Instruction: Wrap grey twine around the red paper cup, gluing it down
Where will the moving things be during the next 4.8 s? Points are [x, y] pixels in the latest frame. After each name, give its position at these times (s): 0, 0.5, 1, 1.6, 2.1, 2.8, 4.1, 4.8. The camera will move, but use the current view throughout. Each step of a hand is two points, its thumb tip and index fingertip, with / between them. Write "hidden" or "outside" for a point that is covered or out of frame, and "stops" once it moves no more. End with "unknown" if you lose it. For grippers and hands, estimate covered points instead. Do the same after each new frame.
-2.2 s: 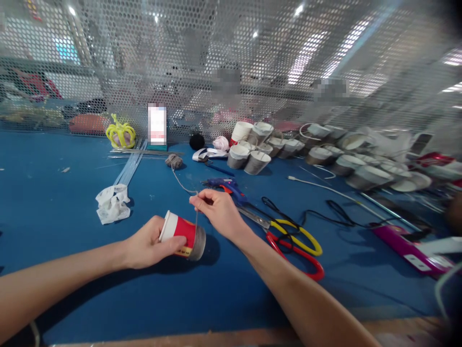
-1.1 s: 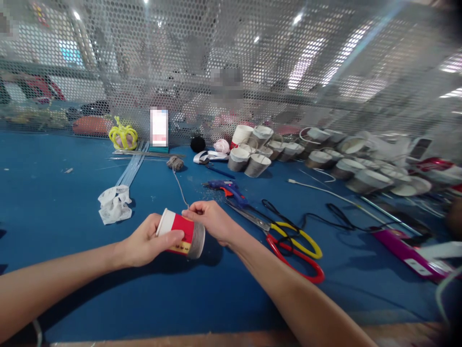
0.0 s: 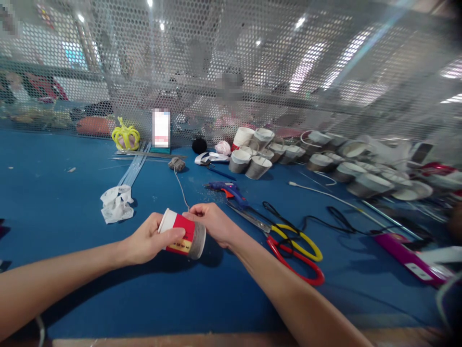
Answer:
red paper cup: [183, 234] [184, 212] [178, 226] [178, 224] [177, 220] [177, 216] stops
blue hot glue gun: [230, 192] [230, 192] [230, 192] [230, 192] [227, 181] [227, 210] [223, 215] [223, 218]
left hand: [187, 230]/[183, 242] [184, 227]/[189, 230] [188, 219]/[184, 230] [186, 219]/[177, 230] [184, 216]/[175, 228] [181, 211]/[170, 223] [179, 209]/[172, 222] [181, 210]/[175, 224]
right hand: [181, 211]/[187, 223] [197, 215]/[190, 206] [193, 226]/[179, 211] [248, 173]/[240, 183] [233, 193]/[236, 184] [218, 221]/[229, 233] [217, 228]/[236, 240] [219, 231]/[230, 239]

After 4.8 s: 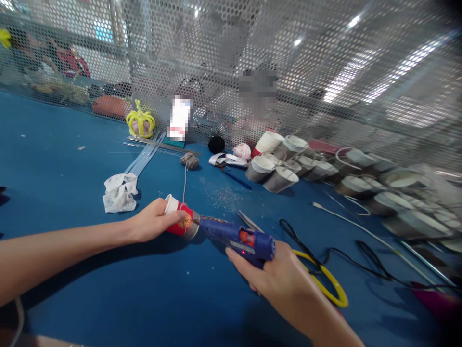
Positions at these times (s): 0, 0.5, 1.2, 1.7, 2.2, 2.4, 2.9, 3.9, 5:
blue hot glue gun: [241, 239] [239, 243] [236, 249] [234, 251] [240, 242] [240, 238] stops

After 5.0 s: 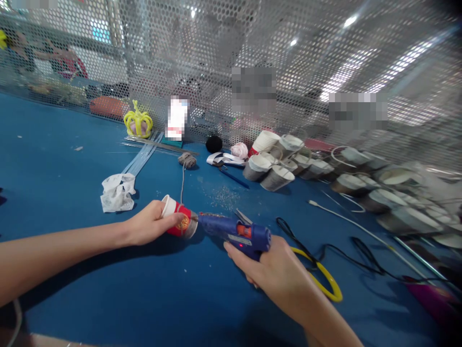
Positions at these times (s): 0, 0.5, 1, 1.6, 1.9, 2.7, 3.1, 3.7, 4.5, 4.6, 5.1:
red paper cup: [180, 218] [180, 216] [180, 216] [179, 216] [179, 216] [180, 220] [180, 222] [180, 225] [180, 234] [180, 235] [185, 244]
blue hot glue gun: [238, 233] [234, 244] [234, 243] [233, 243] [231, 246] [233, 225] [251, 200] [248, 195] [249, 200] stops
grey twine: [183, 186] [183, 186] [183, 186] [183, 186] [183, 186] [183, 186] [183, 186] [183, 186] [216, 184] [216, 183] [203, 189]
left hand: [185, 215]/[183, 229] [185, 212]/[184, 227] [185, 212]/[182, 228] [185, 211]/[183, 227] [184, 210]/[180, 227] [184, 219]/[171, 231] [185, 223]/[173, 236] [186, 231]/[173, 243] [187, 226]/[180, 233] [187, 227]/[179, 234] [190, 242]/[176, 253]
right hand: [227, 245]/[249, 267] [228, 251]/[238, 263] unknown

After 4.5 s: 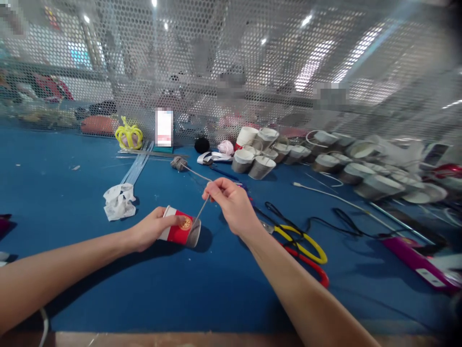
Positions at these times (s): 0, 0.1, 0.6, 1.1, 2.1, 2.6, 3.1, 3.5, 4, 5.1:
red paper cup: [180, 227] [180, 228] [185, 234] [185, 233] [181, 227] [178, 217] [177, 215] [178, 215] [174, 206] [179, 206]
grey twine: [204, 179] [204, 179] [195, 186] [190, 190] [187, 189] [186, 184] [184, 183] [184, 183] [177, 182] [177, 182]
left hand: [186, 219]/[180, 227] [186, 220]/[180, 228] [189, 231]/[179, 243] [189, 236]/[178, 248] [184, 221]/[181, 232] [178, 202]/[183, 207] [174, 198]/[180, 202] [175, 197]/[182, 201] [173, 192]/[179, 195] [182, 207]/[186, 214]
right hand: [207, 183]/[207, 193] [207, 183]/[208, 194] [200, 190]/[203, 201] [194, 198]/[198, 209] [187, 211]/[193, 218] [194, 216]/[187, 218] [194, 216]/[186, 216] [197, 217]/[188, 216] [198, 193]/[197, 199] [190, 207]/[202, 213]

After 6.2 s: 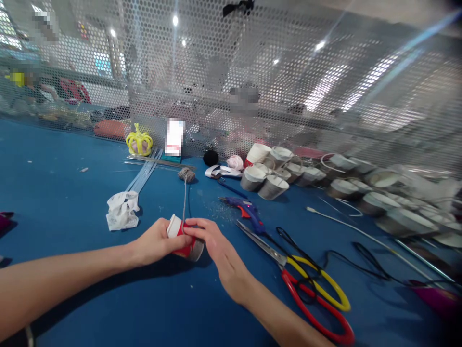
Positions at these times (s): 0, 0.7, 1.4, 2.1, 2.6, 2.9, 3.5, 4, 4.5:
red paper cup: [186, 241] [182, 233] [182, 228] [180, 224] stops
blue hot glue gun: [245, 208] [244, 205] [235, 221] [231, 237] [231, 241] [231, 239] [230, 243] [229, 245] [232, 239]
left hand: [195, 239]/[189, 248] [191, 230]/[183, 240] [185, 223]/[177, 237] [186, 218]/[186, 233] [185, 217]/[191, 229] [186, 218]/[191, 229] [185, 218]/[192, 229] [185, 219]/[188, 233] [186, 219]/[187, 234]
right hand: [208, 237]/[185, 231] [254, 217]/[253, 214] [226, 234]/[224, 240] [221, 246]/[237, 258] [222, 247]/[233, 256] [222, 245]/[233, 255] [223, 249]/[229, 259] [223, 250]/[231, 262] [223, 244]/[234, 255]

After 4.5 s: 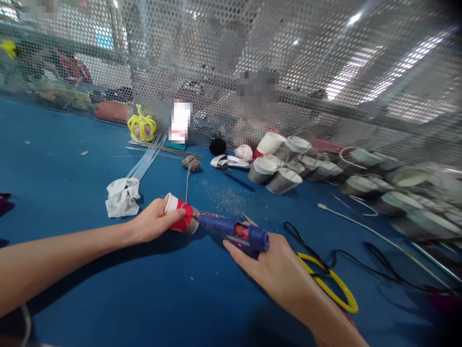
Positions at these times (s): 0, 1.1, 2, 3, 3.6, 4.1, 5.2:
blue hot glue gun: [237, 233] [238, 229] [236, 230] [237, 234] [233, 240] [237, 235] [234, 223]
left hand: [188, 210]/[189, 225] [184, 216]/[178, 231] [186, 214]/[179, 230] [188, 211]/[191, 225] [188, 210]/[190, 225] [188, 211]/[193, 223] [185, 217]/[174, 231]
right hand: [228, 239]/[239, 251] [228, 236]/[245, 253] [227, 238]/[245, 254] [228, 241]/[242, 253] [228, 246]/[234, 257] [228, 244]/[246, 259] [224, 230]/[230, 246]

